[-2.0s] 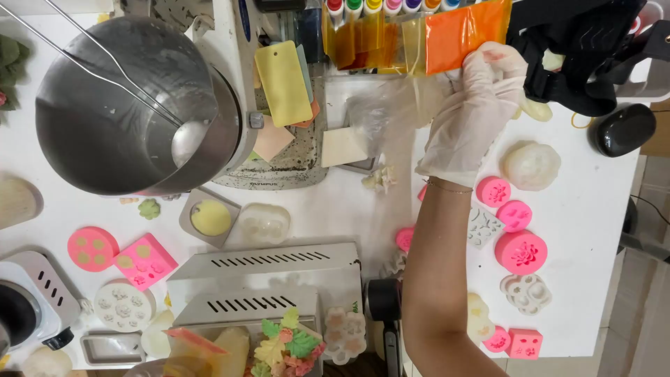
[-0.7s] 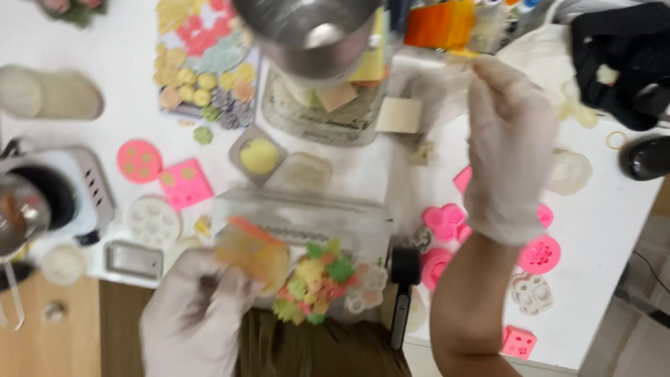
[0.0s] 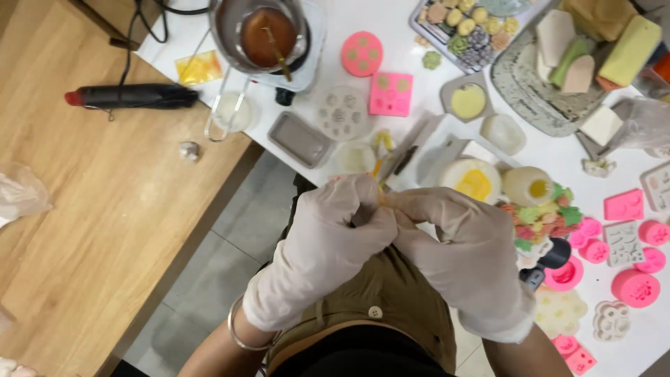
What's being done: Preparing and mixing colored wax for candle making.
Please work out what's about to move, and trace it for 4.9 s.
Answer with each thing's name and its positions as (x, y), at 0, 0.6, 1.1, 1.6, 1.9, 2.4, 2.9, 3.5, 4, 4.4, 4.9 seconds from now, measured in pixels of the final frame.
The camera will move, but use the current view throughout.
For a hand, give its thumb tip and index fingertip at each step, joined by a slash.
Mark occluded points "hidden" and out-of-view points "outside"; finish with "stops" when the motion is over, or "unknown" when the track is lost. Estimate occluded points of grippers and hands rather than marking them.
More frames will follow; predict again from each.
small clear zip bag of red dye: (381, 199) (304, 191) (294, 136) (316, 125) (309, 123) (308, 124) (309, 125) (320, 137) (313, 138) (312, 133) (303, 123)
left hand: (388, 213)/(374, 214) (297, 188)/(290, 193) (301, 162)/(284, 154) (306, 157)/(285, 87) (305, 140)/(297, 101) (306, 140)/(294, 105) (307, 141)/(300, 101) (309, 147)/(311, 122) (305, 142)/(310, 118) (303, 135)/(310, 116) (304, 130)/(304, 95)
right hand: (396, 223)/(395, 211) (312, 197)/(309, 186) (318, 160)/(316, 155) (363, 125)/(358, 119) (342, 126)/(336, 109) (346, 124)/(347, 116) (331, 130)/(330, 117) (333, 147)/(334, 133) (319, 151)/(319, 128) (322, 141)/(323, 133) (311, 136)/(315, 122)

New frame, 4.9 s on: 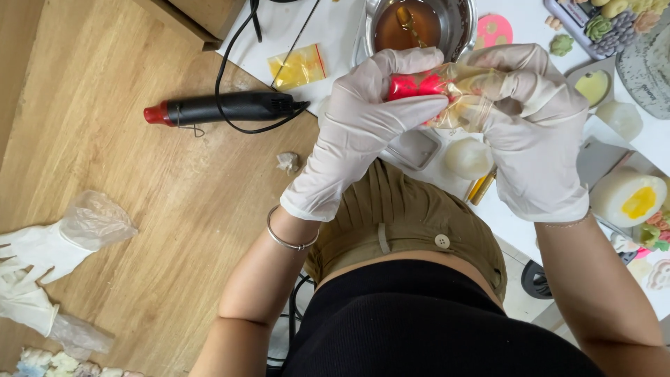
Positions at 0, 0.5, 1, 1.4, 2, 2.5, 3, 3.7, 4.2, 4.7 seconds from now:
small clear zip bag of red dye: (442, 95) (443, 95) (396, 72) (321, 73) (338, 78) (399, 80) (412, 80) (449, 149) (479, 134) (495, 125)
small zip bag of yellow dye: (297, 67) (297, 67) (297, 67) (297, 67) (297, 67) (297, 67) (297, 67) (297, 67) (322, 47) (331, 36)
left hand: (439, 103)/(435, 58) (445, 104)/(434, 57) (389, 82)/(376, 44) (315, 78)/(300, 52) (322, 84)/(316, 57) (352, 83)/(381, 77) (408, 73)/(396, 33) (442, 156)/(440, 149) (327, 70)/(309, 16) (339, 63)/(317, 11)
right hand: (456, 112)/(474, 97) (467, 107)/(479, 96) (509, 82)/(511, 78) (488, 29)/(475, 28) (461, 42)/(464, 36) (442, 87)/(440, 24) (447, 75)/(443, 66) (462, 154)/(458, 144) (513, 139)/(512, 132) (534, 115)/(523, 103)

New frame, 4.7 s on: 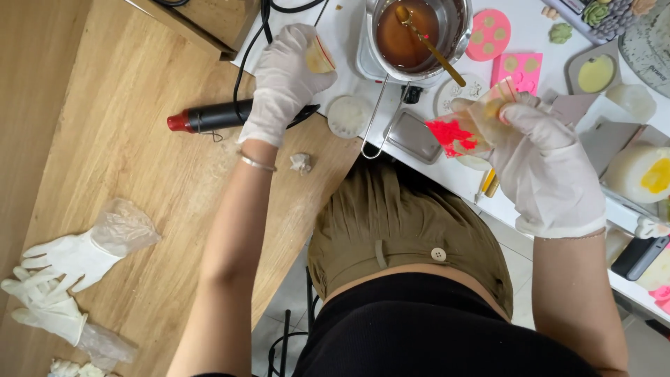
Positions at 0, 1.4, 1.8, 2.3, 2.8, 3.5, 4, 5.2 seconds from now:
small clear zip bag of red dye: (474, 126) (418, 143) (431, 142) (460, 156) outside hidden hidden hidden
small zip bag of yellow dye: (318, 57) (388, 145) (407, 148) (463, 159) outside hidden hidden hidden
gold stirring spoon: (429, 45) (429, 45) (429, 45) (429, 45) (429, 45) (429, 45) (429, 45) (381, 50)
small steel melting pot with wire handle: (419, 30) (419, 30) (419, 30) (419, 30) (419, 30) (419, 30) (419, 30) (395, 41)
left hand: (331, 79)/(306, 35) (400, 165)/(394, 107) (416, 165)/(414, 110) (462, 172)/(470, 123) outside (545, 177)/(560, 147) (405, 116)/(353, 92) (381, 116)/(382, 130)
right hand: (511, 113)/(499, 103) (422, 145)/(434, 103) (432, 140)/(439, 99) (480, 157)/(480, 148) outside outside (606, 167)/(630, 108) (400, 110)/(398, 84)

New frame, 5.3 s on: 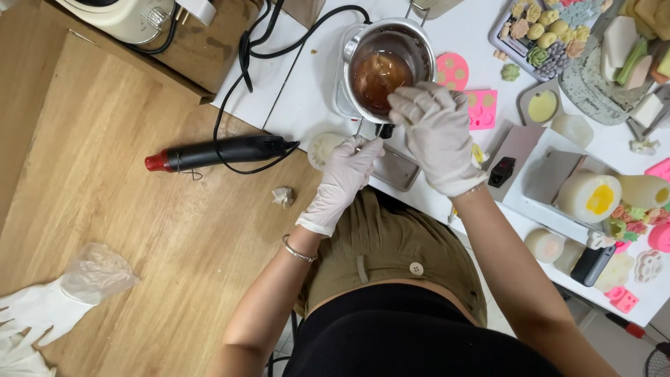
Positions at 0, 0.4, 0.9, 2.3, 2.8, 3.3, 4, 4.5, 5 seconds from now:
gold stirring spoon: (389, 82) (391, 96) (391, 100) (390, 94) (392, 103) (389, 111) (385, 110) (383, 113) (387, 104)
left hand: (378, 142)/(379, 155) (377, 147)/(377, 155) (374, 145)/(375, 156) (354, 145)/(364, 147) (374, 153)/(373, 161) stops
right hand: (400, 129)/(396, 107) (399, 132)/(398, 115) (401, 131)/(402, 116) (385, 132)/(386, 113) (383, 134)/(387, 119) (385, 141)/(387, 122) (386, 135)/(390, 118) (386, 141)/(391, 124) (389, 131)/(392, 118)

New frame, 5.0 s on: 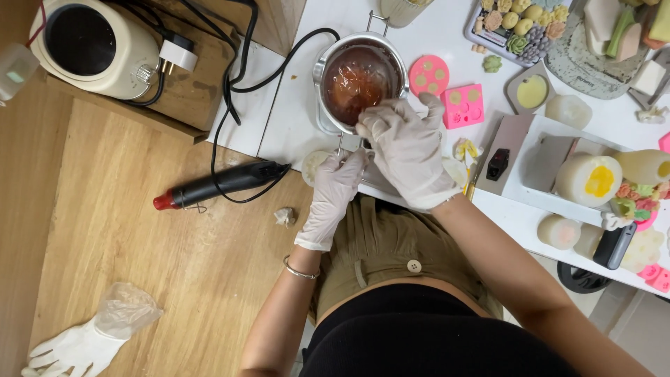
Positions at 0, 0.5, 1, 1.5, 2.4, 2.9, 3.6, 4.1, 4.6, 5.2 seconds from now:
gold stirring spoon: (363, 104) (366, 104) (362, 104) (367, 102) (359, 108) (359, 110) (366, 91) (365, 86) (371, 93) (398, 103)
left hand: (360, 153)/(364, 159) (357, 153)/(362, 160) (358, 153)/(365, 154) (351, 152)/(359, 154) (350, 150)/(361, 155) (346, 150)/(362, 154) (363, 153)/(364, 159) (361, 151)/(365, 158) (359, 153)/(363, 160) (339, 149)/(355, 154)
right hand: (366, 132)/(367, 118) (368, 133)/(369, 120) (368, 137)/(369, 124) (369, 135)/(369, 122) (373, 138)/(369, 126) (372, 140)/(369, 125) (372, 128)/(369, 114) (371, 129)/(363, 105) (376, 127)/(371, 106) (432, 119)/(431, 123)

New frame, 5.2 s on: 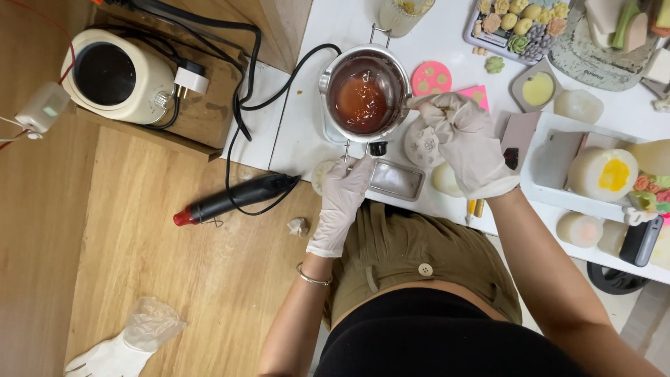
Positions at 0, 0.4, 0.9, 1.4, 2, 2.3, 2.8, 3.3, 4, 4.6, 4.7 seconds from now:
gold stirring spoon: (396, 108) (383, 117) (372, 120) (372, 116) (375, 114) (371, 112) (377, 110) (377, 107) (367, 110) (370, 114) (369, 107)
right hand: (430, 121)/(429, 124) (399, 128)/(394, 123) (375, 145)/(377, 126) (372, 142)/(375, 125) (374, 145)/(376, 128) (372, 143)/(376, 127) (374, 140)/(378, 125) (374, 138)/(378, 120) (365, 151)/(370, 135) stops

